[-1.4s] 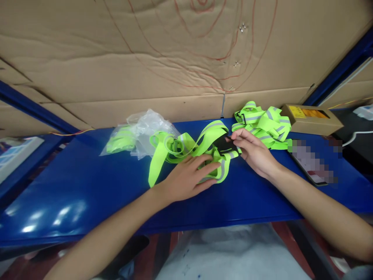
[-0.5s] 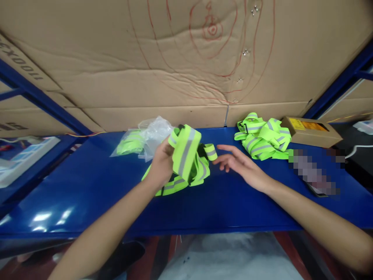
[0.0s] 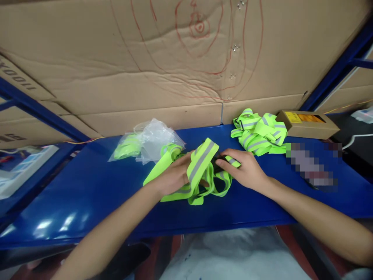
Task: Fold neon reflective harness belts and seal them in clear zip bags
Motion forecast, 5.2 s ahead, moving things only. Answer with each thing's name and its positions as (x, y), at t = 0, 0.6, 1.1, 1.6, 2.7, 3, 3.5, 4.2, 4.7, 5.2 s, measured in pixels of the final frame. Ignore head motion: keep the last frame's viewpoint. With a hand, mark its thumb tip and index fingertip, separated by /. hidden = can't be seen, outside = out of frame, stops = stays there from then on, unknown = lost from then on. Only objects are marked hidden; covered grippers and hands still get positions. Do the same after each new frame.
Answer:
neon reflective harness belt with black buckle: (197, 171) (201, 174) (204, 165) (196, 151) (203, 159) (207, 166) (203, 177) (200, 190) (196, 195) (197, 195)
left hand: (199, 162)/(207, 159) (159, 171)/(157, 129) (145, 133)/(133, 123) (147, 137)/(132, 123) (173, 145)/(171, 133) (177, 156)/(195, 141) (199, 169)/(205, 157) (205, 177)/(203, 165) (193, 177)/(197, 172) (201, 176)/(198, 171)
right hand: (216, 163)/(217, 164) (233, 159)/(230, 149) (262, 177)/(219, 160) (301, 130)/(251, 108) (234, 154)/(233, 140) (234, 150)/(229, 135) (216, 168)/(215, 159) (213, 177)/(211, 171) (213, 179)/(213, 176) (212, 181)/(210, 175)

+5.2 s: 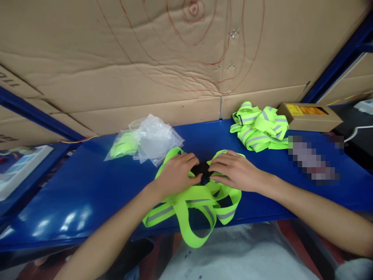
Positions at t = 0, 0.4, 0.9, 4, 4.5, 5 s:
neon reflective harness belt with black buckle: (197, 192) (198, 191) (199, 188) (202, 131) (196, 134) (191, 171)
left hand: (200, 173)/(197, 168) (202, 169)/(203, 163) (209, 176)/(206, 155) (65, 119)/(70, 127) (31, 119)/(47, 120) outside/(40, 73)
right hand: (211, 178)/(209, 171) (211, 177)/(205, 156) (211, 176)/(208, 153) (354, 93)/(364, 86) (361, 88)/(369, 84) outside/(359, 56)

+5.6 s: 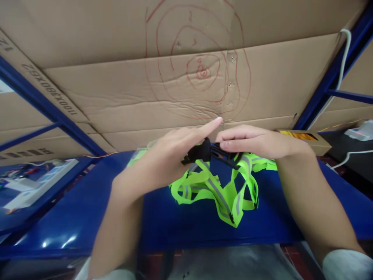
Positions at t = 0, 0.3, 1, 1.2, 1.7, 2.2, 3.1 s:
neon reflective harness belt with black buckle: (214, 179) (215, 180) (224, 179) (226, 178) (229, 176) (231, 177) (232, 169)
left hand: (194, 154)/(220, 120) (189, 157)/(226, 130) (203, 148)/(234, 129) (207, 149)/(234, 130) (208, 151)/(235, 138) (208, 148)/(240, 134) (208, 148)/(229, 137)
right hand: (216, 148)/(229, 158) (218, 153)/(225, 161) (225, 158)/(234, 162) (226, 162)/(237, 164) (228, 159)/(223, 165) (227, 163)/(225, 164) (222, 102)/(208, 132)

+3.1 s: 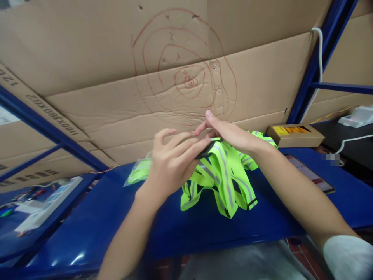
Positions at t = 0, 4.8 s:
neon reflective harness belt with black buckle: (220, 171) (179, 150)
left hand: (196, 153)/(213, 141) (131, 115)/(124, 111)
right hand: (203, 111)/(197, 138) (201, 175)/(194, 171)

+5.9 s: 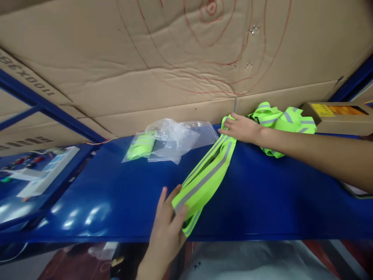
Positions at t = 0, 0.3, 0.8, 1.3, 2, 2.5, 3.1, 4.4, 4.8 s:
neon reflective harness belt with black buckle: (209, 173) (216, 173) (214, 171) (213, 166) (207, 166) (210, 168) (217, 176) (219, 176) (220, 180)
right hand: (229, 130)/(222, 131) (230, 125)/(225, 125) (238, 165)/(219, 159) unknown

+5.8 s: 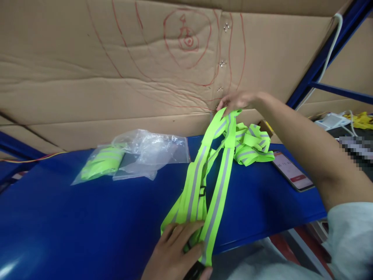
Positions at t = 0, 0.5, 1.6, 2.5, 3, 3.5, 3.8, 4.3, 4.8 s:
neon reflective harness belt with black buckle: (205, 183) (203, 188) (208, 196) (206, 193) (204, 194) (207, 183) stops
left hand: (207, 258)/(204, 248) (204, 262)/(201, 251) (198, 241)/(200, 220) (201, 261)/(194, 215) (198, 269)/(199, 241) (209, 243)/(207, 231) (200, 225)/(200, 222) (207, 233)/(211, 214) (212, 244)/(209, 223)
right hand: (224, 116)/(217, 112) (219, 122)/(208, 115) (207, 167)/(196, 174) (200, 215)/(185, 201) (196, 203)/(182, 198) (226, 256)/(213, 223) (225, 223)/(215, 211) (227, 208)/(215, 190) (226, 253)/(212, 210)

